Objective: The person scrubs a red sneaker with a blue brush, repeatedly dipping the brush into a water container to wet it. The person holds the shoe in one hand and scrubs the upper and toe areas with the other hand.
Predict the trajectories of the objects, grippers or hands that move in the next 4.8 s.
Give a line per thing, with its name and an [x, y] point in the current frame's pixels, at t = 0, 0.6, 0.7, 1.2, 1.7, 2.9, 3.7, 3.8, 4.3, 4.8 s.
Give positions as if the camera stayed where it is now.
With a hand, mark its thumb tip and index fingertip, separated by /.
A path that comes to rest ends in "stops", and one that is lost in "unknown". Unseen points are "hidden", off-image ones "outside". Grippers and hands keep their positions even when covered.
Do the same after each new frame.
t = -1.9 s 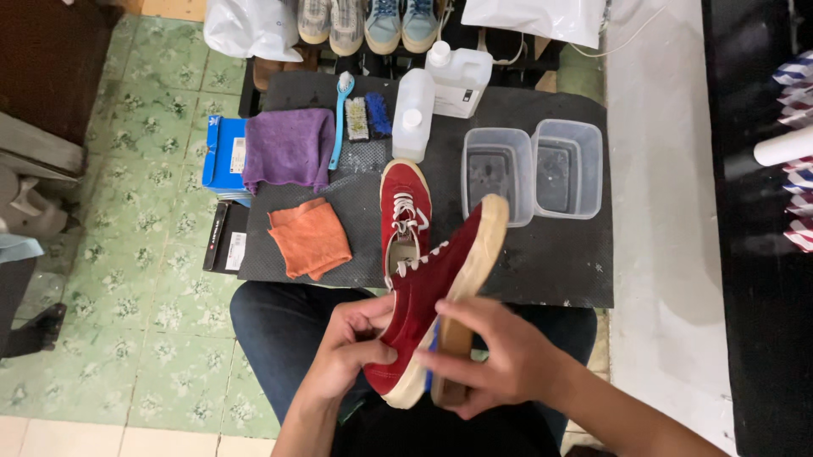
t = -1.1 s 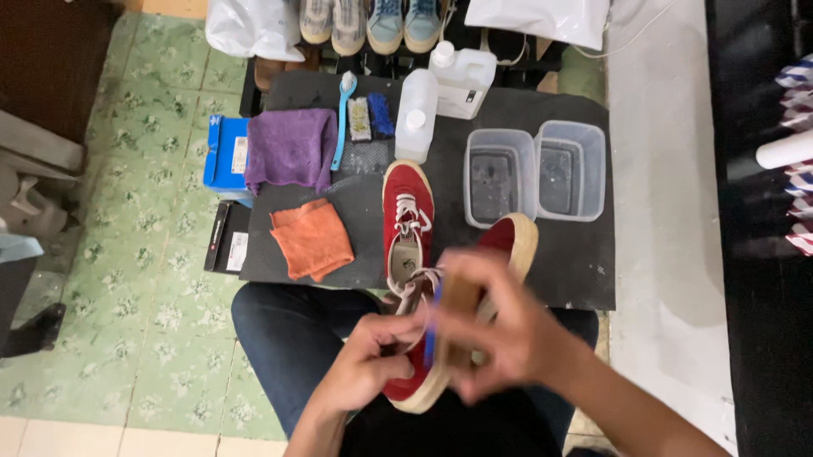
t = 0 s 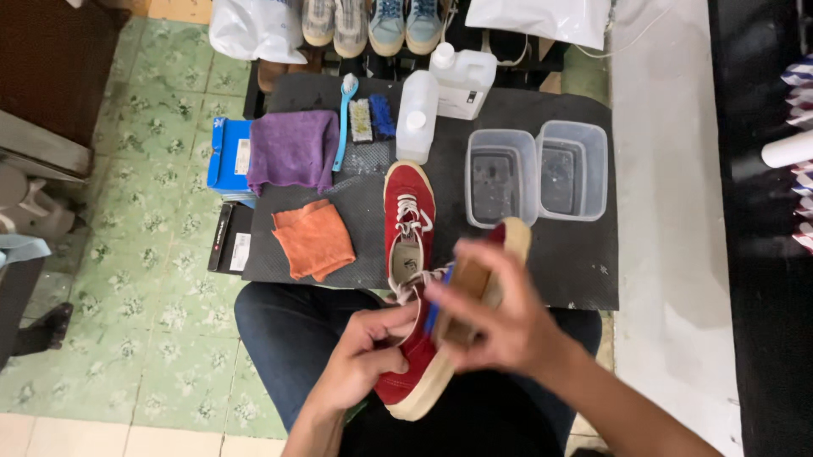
red sneaker with white laces: [442, 311] [437, 301] [441, 292] [435, 300] [442, 295] [483, 290] [456, 282] [449, 292] [441, 286] [436, 286]
wooden brush with blue bristles: [460, 300] [463, 299] [451, 349] [457, 304] [443, 349] [531, 290] [452, 335] [473, 296] [461, 308] [453, 299]
left hand: [408, 372]/[420, 353] [401, 369]/[435, 298] [406, 363]/[429, 298] [402, 356]/[440, 298] [398, 356]/[437, 311] [454, 333]/[435, 326] [409, 343]/[434, 323] [405, 342]/[432, 322] [407, 336]/[418, 323] [446, 353]/[420, 327]
right hand: [445, 361]/[435, 291] [454, 368]/[448, 283] [445, 421]/[432, 340] [436, 355]/[440, 290] [442, 414]/[424, 340] [519, 357]/[527, 256] [437, 387]/[436, 327] [456, 349]/[460, 285] [446, 351]/[451, 297] [443, 362]/[440, 289]

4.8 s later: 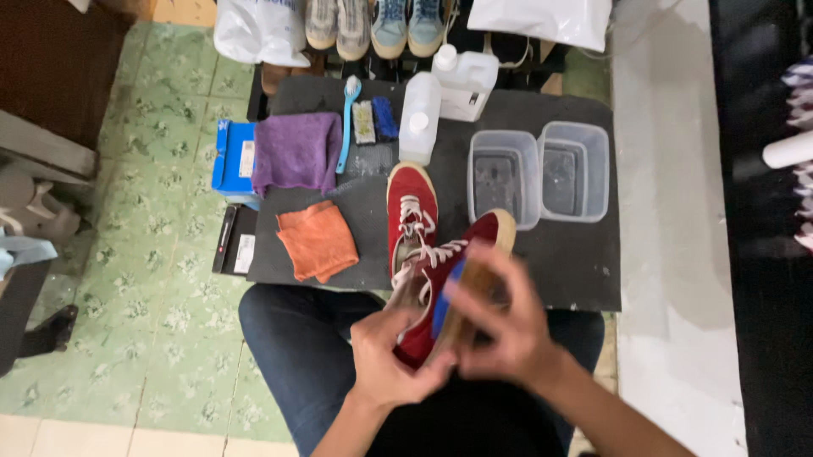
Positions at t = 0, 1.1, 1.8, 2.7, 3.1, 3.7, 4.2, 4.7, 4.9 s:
red sneaker with white laces: [446, 289] [458, 295] [445, 292] [443, 295] [459, 313] [504, 281] [486, 285] [487, 268] [485, 264]
wooden brush with blue bristles: [462, 302] [467, 309] [467, 297] [501, 242] [508, 293] [571, 288] [547, 267] [474, 311] [452, 336]
left hand: [455, 355]/[429, 330] [416, 349]/[436, 329] [409, 355]/[428, 327] [386, 330]/[410, 325] [415, 343]/[425, 333] [469, 360]/[432, 285] [470, 361]/[421, 294] [462, 364]/[400, 314] [460, 352]/[394, 320]
right hand: [452, 364]/[450, 292] [463, 371]/[453, 299] [457, 363]/[461, 280] [475, 263]/[497, 217] [503, 341]/[490, 268] [565, 353]/[570, 260] [539, 326]/[548, 238] [450, 374]/[460, 283] [434, 399]/[437, 307]

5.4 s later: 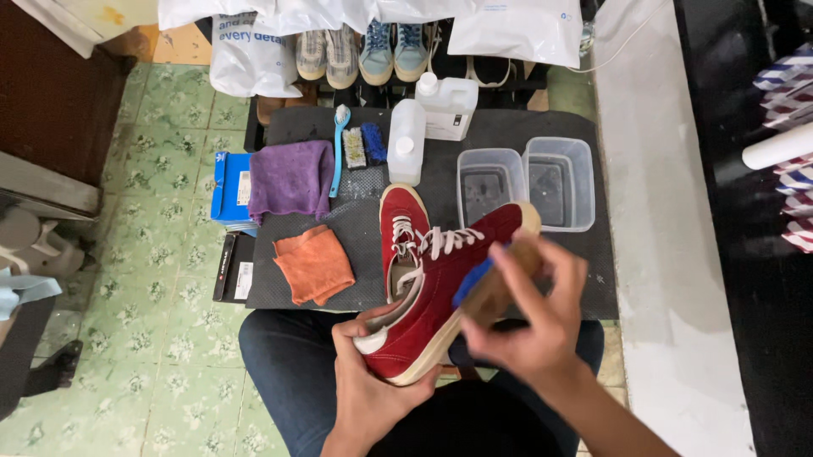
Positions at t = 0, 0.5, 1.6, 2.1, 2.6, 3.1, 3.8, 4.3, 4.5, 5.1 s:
red sneaker with white laces: [445, 287] [440, 282] [457, 310] [460, 305] [405, 318] [398, 304] [398, 308] [404, 305] [394, 301] [399, 297]
wooden brush with blue bristles: [495, 282] [438, 326] [456, 341] [533, 255] [486, 195] [501, 192] [496, 220] [495, 230] stops
left hand: [441, 366]/[372, 336] [434, 376]/[372, 324] [443, 386]/[393, 338] [444, 379]/[386, 342] [400, 390]/[341, 358] [390, 371]/[330, 342] [389, 374]/[333, 345] [399, 370]/[338, 339] [388, 367]/[327, 338] [396, 361]/[336, 331]
right hand: [459, 317]/[500, 252] [418, 387]/[427, 295] [438, 378]/[444, 310] [519, 275]/[543, 238] [482, 214]/[479, 178] [492, 213]/[502, 163] [486, 226]/[496, 216] [473, 222]/[506, 227] [472, 219]/[507, 226] [471, 214]/[470, 223]

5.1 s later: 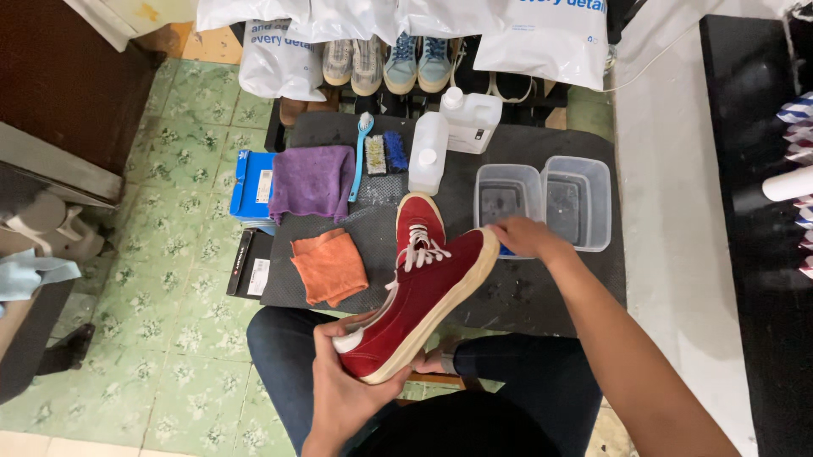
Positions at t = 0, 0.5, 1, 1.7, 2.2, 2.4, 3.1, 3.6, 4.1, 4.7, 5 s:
red sneaker with white laces: [418, 303] [431, 306] [412, 300] [425, 299] [425, 301] [427, 302] [430, 301] [444, 292] [466, 275] [452, 279] [440, 290]
wooden brush with blue bristles: [508, 246] [504, 247] [501, 248] [513, 242] [517, 238] [518, 236] [523, 230] [517, 258] [536, 225] [541, 201] [522, 207]
left hand: [412, 366]/[355, 332] [433, 372]/[370, 335] [406, 364]/[347, 333] [419, 362]/[357, 330] [417, 366]/[356, 332] [424, 365]/[361, 331] [423, 368]/[361, 333] [439, 365]/[385, 325] [464, 278]/[441, 292] [446, 298]/[444, 305] [441, 282]/[434, 303]
right hand: [488, 226]/[486, 235] [495, 257]/[504, 249] [495, 262]/[499, 243] [500, 246]/[504, 231] [511, 235]/[500, 223] [512, 238]/[504, 222] [523, 235]/[520, 226] [513, 247]/[493, 237] [529, 214]/[506, 215] [535, 204]/[544, 195] [513, 218]/[531, 205]

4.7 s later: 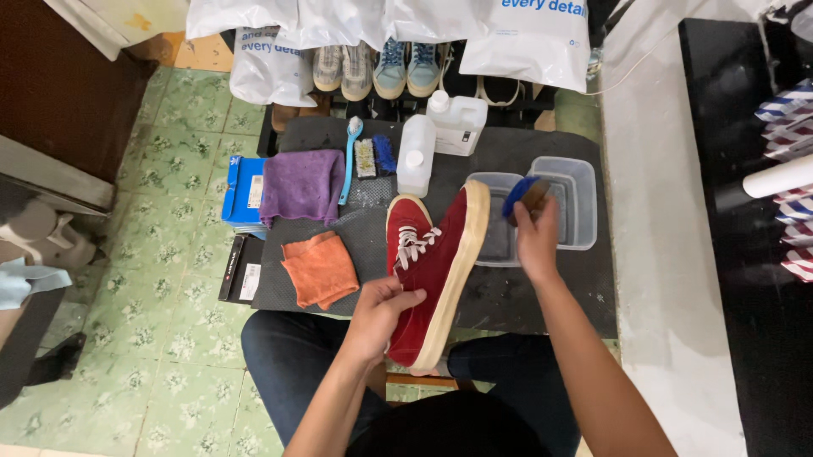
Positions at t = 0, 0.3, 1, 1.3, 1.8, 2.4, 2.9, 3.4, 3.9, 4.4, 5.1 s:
red sneaker with white laces: [437, 277] [424, 287] [426, 302] [424, 300] [416, 297] [416, 292] [422, 299] [424, 296] [425, 317] [429, 314] [435, 310]
wooden brush with blue bristles: [526, 199] [508, 206] [491, 234] [524, 220] [450, 325] [436, 316] [435, 314] [432, 354] [465, 352] [482, 261] [481, 268]
left hand: [431, 295]/[430, 303] [424, 279]/[418, 300] [408, 297]/[417, 301] [407, 295]/[406, 314] [403, 297]/[407, 314] [399, 300]/[378, 335] [405, 305]/[389, 336] [406, 305]/[374, 341] [414, 312]/[389, 343] [414, 295]/[404, 325] [420, 288]/[397, 322]
right hand: [519, 203]/[529, 194] [499, 217]/[517, 204] [485, 232]/[488, 211] [528, 218]/[551, 186] [449, 371]/[442, 305] [445, 339]/[414, 303] [433, 359]/[421, 302] [431, 397]/[406, 343] [463, 400]/[453, 329] [461, 278]/[479, 240] [458, 320]/[459, 269]

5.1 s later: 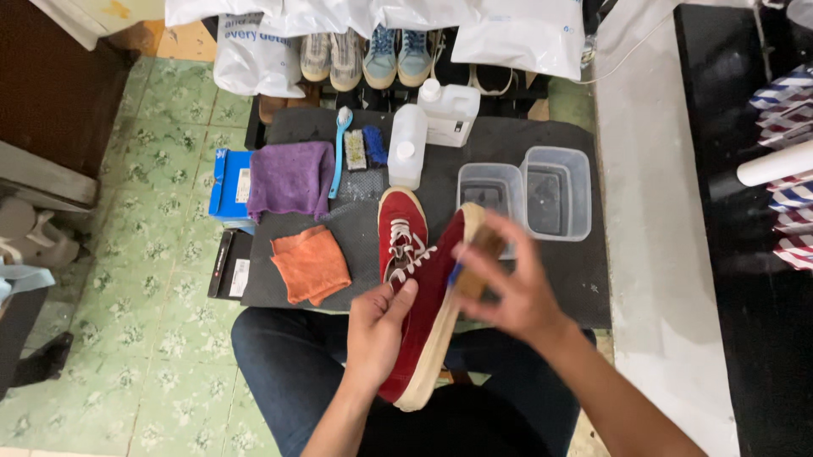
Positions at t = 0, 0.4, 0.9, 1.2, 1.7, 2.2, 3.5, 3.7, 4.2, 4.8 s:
red sneaker with white laces: [429, 307] [430, 312] [440, 323] [443, 342] [463, 332] [452, 313] [433, 326] [432, 326] [429, 311] [431, 314]
wooden brush with blue bristles: [475, 264] [475, 282] [458, 337] [474, 311] [523, 283] [460, 352] [464, 300] [458, 327] [465, 320] [460, 333]
left hand: [413, 285]/[390, 320] [413, 290]/[393, 329] [419, 300]/[392, 339] [435, 312]/[403, 348] [452, 347]/[427, 365] [411, 319]/[416, 356] [428, 339]/[414, 352] [445, 360]/[422, 351] [471, 408]/[439, 353] [461, 411]/[464, 353]
right hand: [452, 318]/[453, 266] [448, 335]/[457, 284] [439, 372]/[448, 323] [482, 361]/[475, 288] [547, 337]/[527, 258] [445, 392]/[453, 319] [457, 339]/[456, 296] [443, 365]/[446, 308] [454, 368]/[448, 308] [450, 397]/[440, 326]

